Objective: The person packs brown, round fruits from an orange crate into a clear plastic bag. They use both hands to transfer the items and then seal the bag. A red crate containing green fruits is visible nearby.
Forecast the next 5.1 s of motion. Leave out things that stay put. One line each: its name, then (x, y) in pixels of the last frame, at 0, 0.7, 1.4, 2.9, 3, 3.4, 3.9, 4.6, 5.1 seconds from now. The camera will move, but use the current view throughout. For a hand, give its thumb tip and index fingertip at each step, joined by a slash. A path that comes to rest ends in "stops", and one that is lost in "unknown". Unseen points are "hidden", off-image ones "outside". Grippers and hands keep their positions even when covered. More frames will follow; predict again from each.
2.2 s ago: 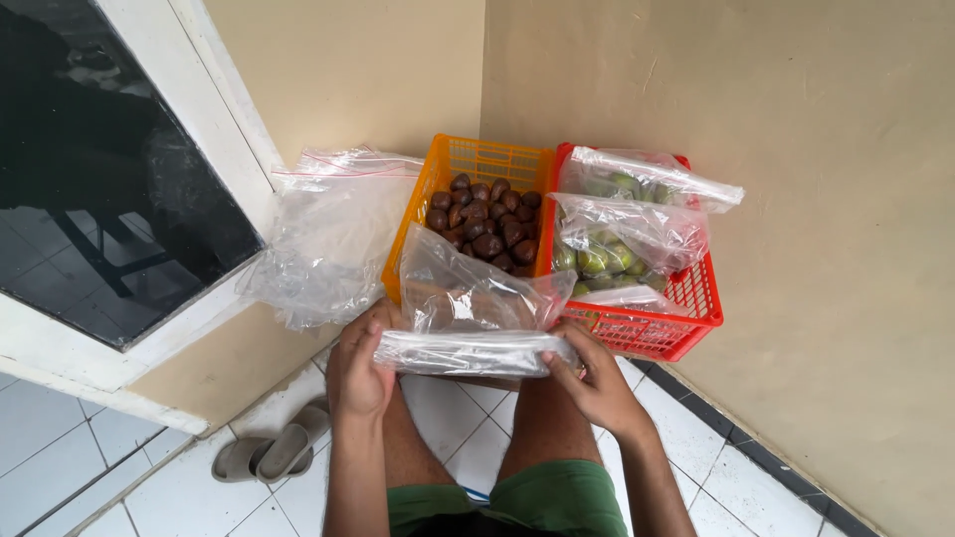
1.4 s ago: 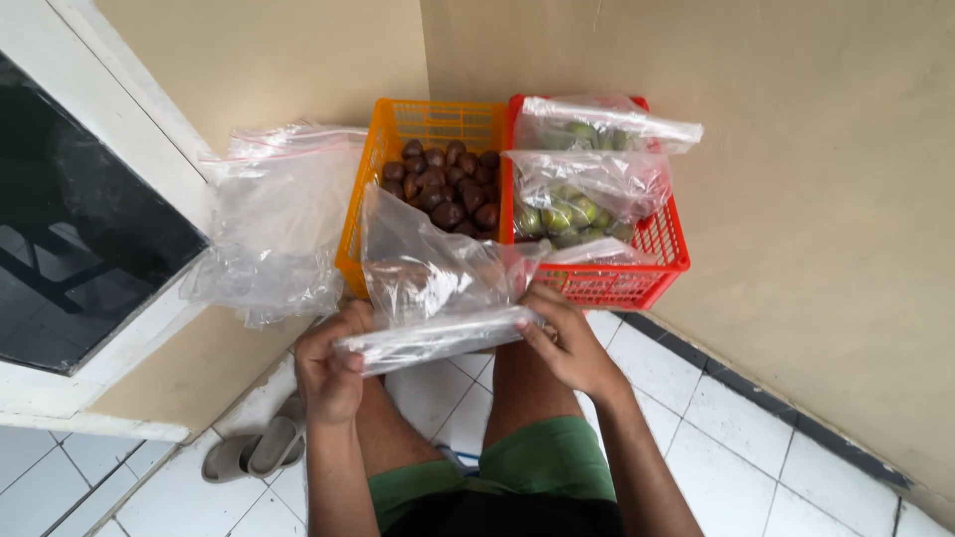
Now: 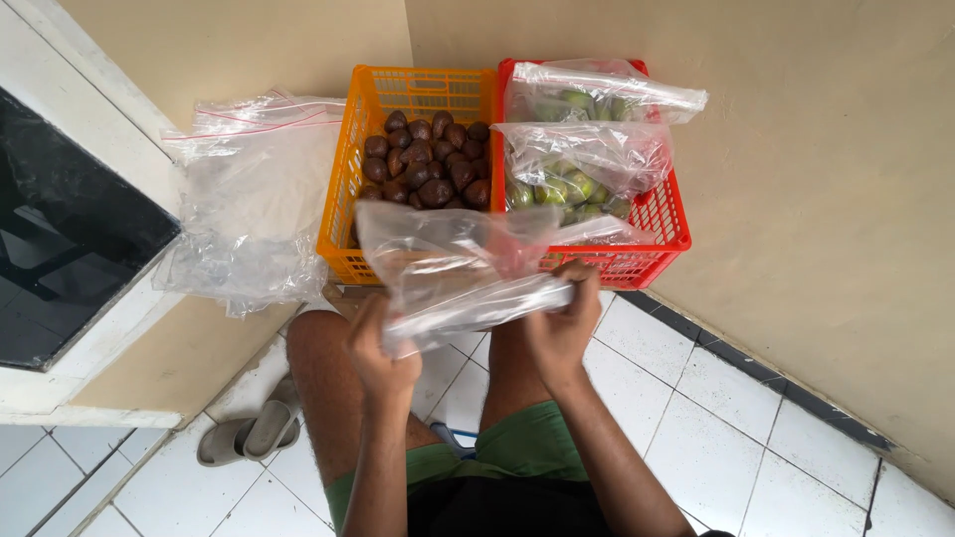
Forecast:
clear plastic bag: (466, 279) (428, 229) (408, 127) (397, 147) (399, 145) (398, 139) (417, 143) (405, 154) (406, 135)
left hand: (402, 305)/(404, 330) (344, 255)/(330, 246) (364, 150)/(337, 152) (371, 181)/(351, 117) (377, 184)/(367, 127) (344, 156)/(332, 157) (363, 145)/(353, 140) (326, 150)/(346, 154) (344, 140)/(359, 166)
right hand: (538, 275)/(560, 285) (506, 256)/(534, 212) (469, 104)/(463, 83) (424, 166)/(409, 144) (432, 176)/(409, 122) (436, 124)/(437, 111) (464, 94)/(458, 110) (463, 94)/(456, 113) (437, 113)/(444, 69)

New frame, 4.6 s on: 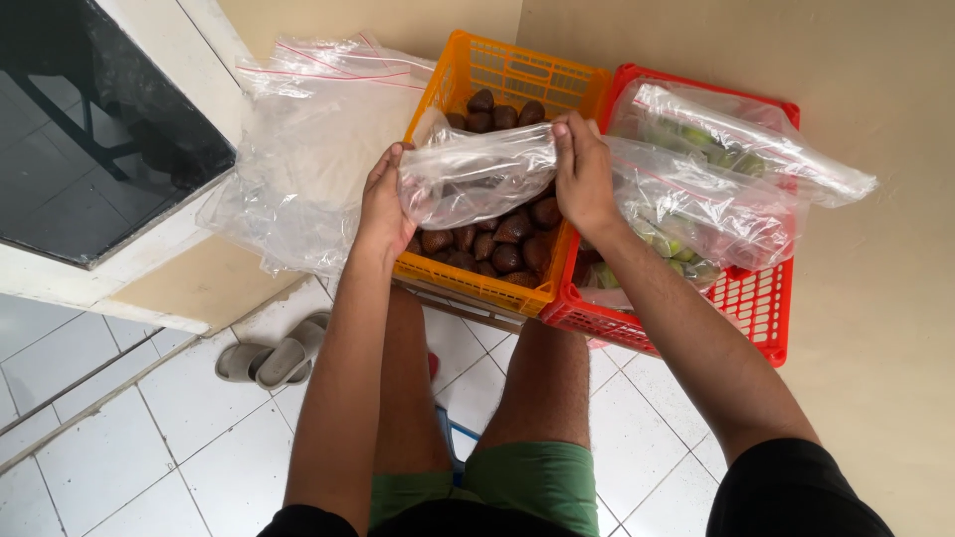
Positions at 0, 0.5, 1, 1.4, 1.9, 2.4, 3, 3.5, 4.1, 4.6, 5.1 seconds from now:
clear plastic bag: (477, 173) (484, 160) (469, 146) (471, 163) (488, 158) (473, 158) (477, 144) (472, 137) (470, 118) (466, 125) (461, 131)
left hand: (393, 149)/(413, 156) (413, 150)/(423, 178) (354, 149)/(380, 167) (409, 147)/(413, 152) (418, 162)/(439, 162) (419, 169)/(408, 119) (427, 164)/(398, 114) (425, 161)/(394, 114) (413, 156)/(376, 110) (414, 161)/(375, 114) (428, 165)/(394, 110)
right hand: (564, 123)/(549, 140) (528, 147)/(550, 92) (556, 159)/(555, 124) (531, 139)/(532, 121) (541, 143)/(526, 148) (515, 188)/(517, 140) (485, 212)/(475, 200) (497, 228)/(475, 216) (484, 211)/(496, 217) (491, 223)/(500, 215) (490, 175)/(468, 161)

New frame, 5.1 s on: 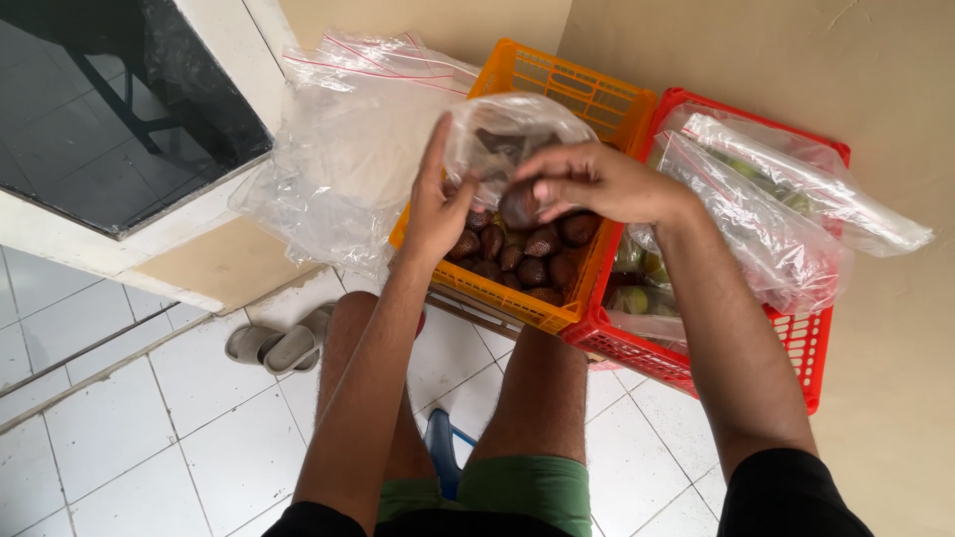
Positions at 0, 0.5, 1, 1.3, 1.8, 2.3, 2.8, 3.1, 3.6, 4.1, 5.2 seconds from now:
clear plastic bag: (507, 142) (519, 175) (535, 184) (516, 178) (509, 180) (499, 188) (497, 189) (496, 184) (492, 183) (493, 184) (499, 186)
brown round fruit: (519, 204) (528, 201) (502, 195) (488, 192) (465, 187) (459, 195) (456, 192) (454, 189) (453, 193) (455, 192) (460, 184)
left hand: (470, 173)/(442, 115) (464, 191)/(465, 125) (476, 194)/(479, 126) (463, 178)/(453, 117) (435, 186)/(465, 146) (429, 224)/(458, 155) (437, 202)/(457, 152) (438, 201)/(452, 144) (439, 201)/(452, 140) (436, 201)/(453, 142) (441, 188)/(463, 163)
right hand: (536, 191)/(514, 174) (530, 212)/(521, 207) (497, 186)/(495, 185) (481, 200)/(479, 190) (473, 197)/(466, 184) (472, 208)/(466, 196) (459, 203)/(451, 183) (458, 204)/(453, 183) (460, 205)/(450, 189) (467, 188)/(456, 186) (555, 203)/(553, 193)

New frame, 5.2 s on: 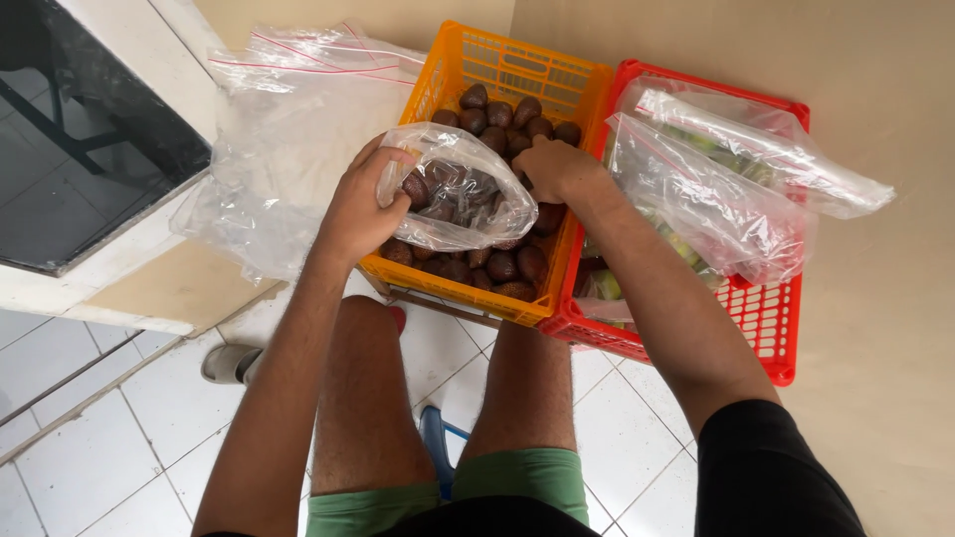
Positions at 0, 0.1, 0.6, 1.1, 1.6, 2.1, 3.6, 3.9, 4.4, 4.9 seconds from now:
brown round fruit: hidden hidden (431, 113) (414, 186) (416, 188) (416, 195) hidden hidden hidden hidden
brown round fruit: hidden hidden hidden hidden hidden hidden hidden hidden (533, 108) (425, 173)
left hand: (395, 195)/(415, 166) (394, 198)/(414, 150) (392, 197)/(406, 140) (394, 196)/(401, 136) (392, 201)/(401, 138) (392, 202)/(402, 136) (399, 192)/(417, 141) (399, 192)/(418, 141) (394, 198)/(417, 152) (396, 196)/(409, 143)
right hand: (519, 196)/(516, 184) (522, 185)/(520, 182) (442, 114)/(440, 103) (405, 207)/(407, 190) (414, 216)/(414, 200) (421, 215)/(416, 200) (537, 192)/(540, 160) (539, 195)/(540, 156) (529, 108)/(519, 104) (420, 184)/(393, 154)

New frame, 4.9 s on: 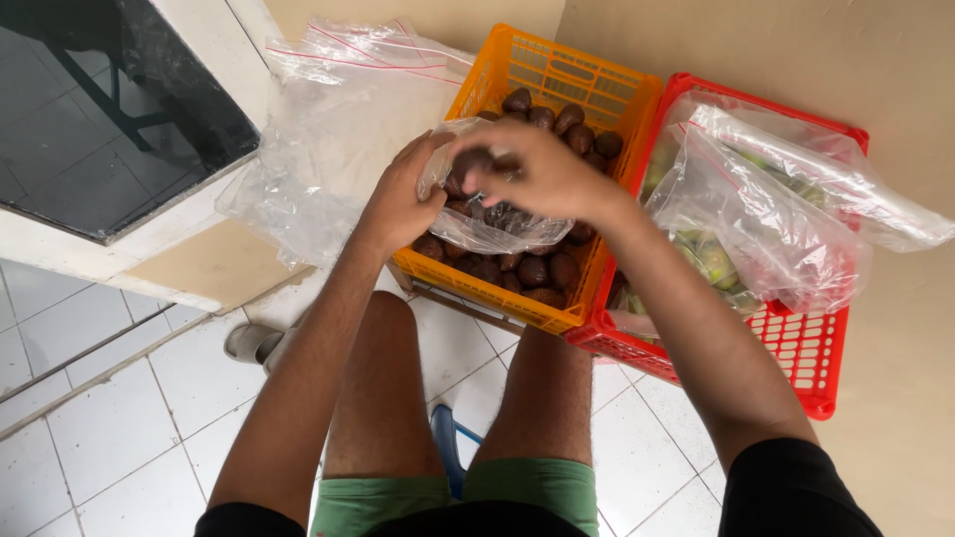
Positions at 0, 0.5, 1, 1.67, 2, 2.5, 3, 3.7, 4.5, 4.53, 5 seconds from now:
right hand: (466, 177)/(442, 146) (484, 187)/(472, 172) (488, 183)/(465, 172) (592, 81)/(579, 73) (578, 179)/(579, 168) (594, 185)/(590, 189) (589, 181)/(584, 183) (568, 150)/(579, 125) (500, 211)/(479, 181) (499, 213)/(478, 183) (493, 216)/(475, 178)

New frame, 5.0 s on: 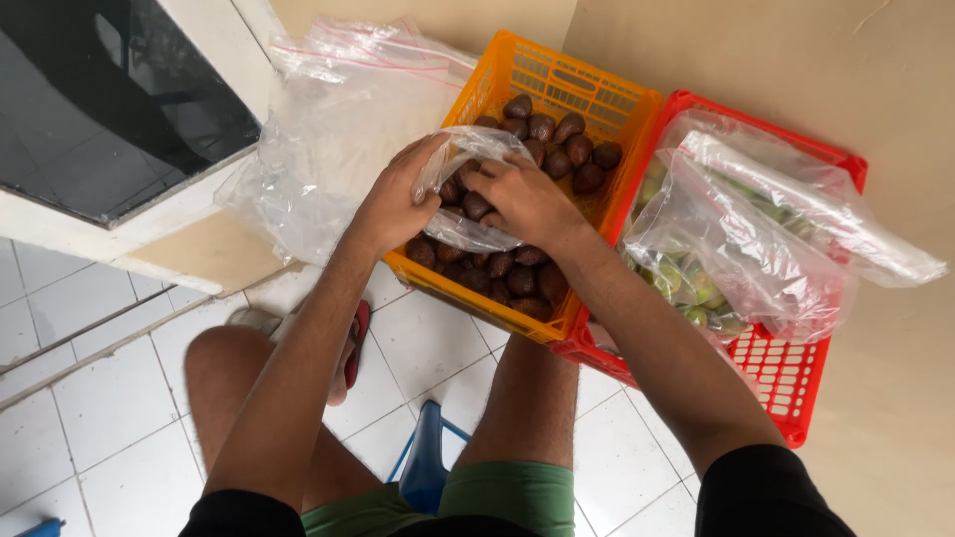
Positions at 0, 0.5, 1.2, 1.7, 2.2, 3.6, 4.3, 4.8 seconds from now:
clear plastic bag: (477, 189) (487, 191) (494, 198) (498, 199) (493, 200) (484, 189) (481, 204) (481, 204)
brown round fruit: hidden hidden hidden hidden (532, 91) (496, 184) (501, 211) (501, 211)
left hand: (429, 196)/(447, 135) (424, 195)/(443, 135) (432, 203)/(461, 139) (435, 210)/(466, 146) (435, 206)/(456, 137) (427, 204)/(445, 130) (420, 213)/(438, 142) (414, 215)/(431, 141)
right hand: (484, 223)/(468, 186) (571, 145)/(570, 135) (599, 194)/(592, 198) (577, 193)/(554, 163) (508, 110)/(534, 61) (495, 210)/(492, 188) (539, 232)/(559, 177) (537, 217)/(551, 202)

